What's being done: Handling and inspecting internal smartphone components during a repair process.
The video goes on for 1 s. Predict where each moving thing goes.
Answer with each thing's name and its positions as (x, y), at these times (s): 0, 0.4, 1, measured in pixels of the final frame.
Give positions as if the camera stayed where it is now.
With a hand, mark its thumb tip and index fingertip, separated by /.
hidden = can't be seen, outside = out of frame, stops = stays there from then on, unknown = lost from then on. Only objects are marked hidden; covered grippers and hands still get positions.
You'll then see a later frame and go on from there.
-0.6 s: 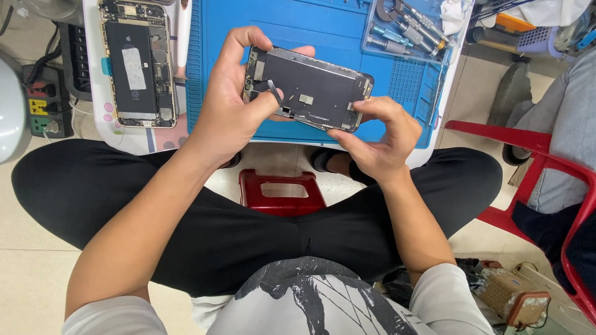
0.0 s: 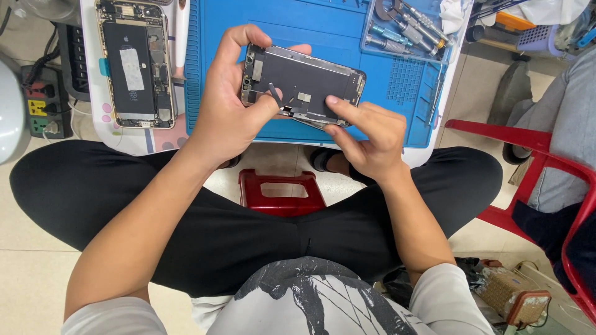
right hand: (329, 124)/(336, 106) (334, 125)/(339, 122) (320, 124)/(352, 81)

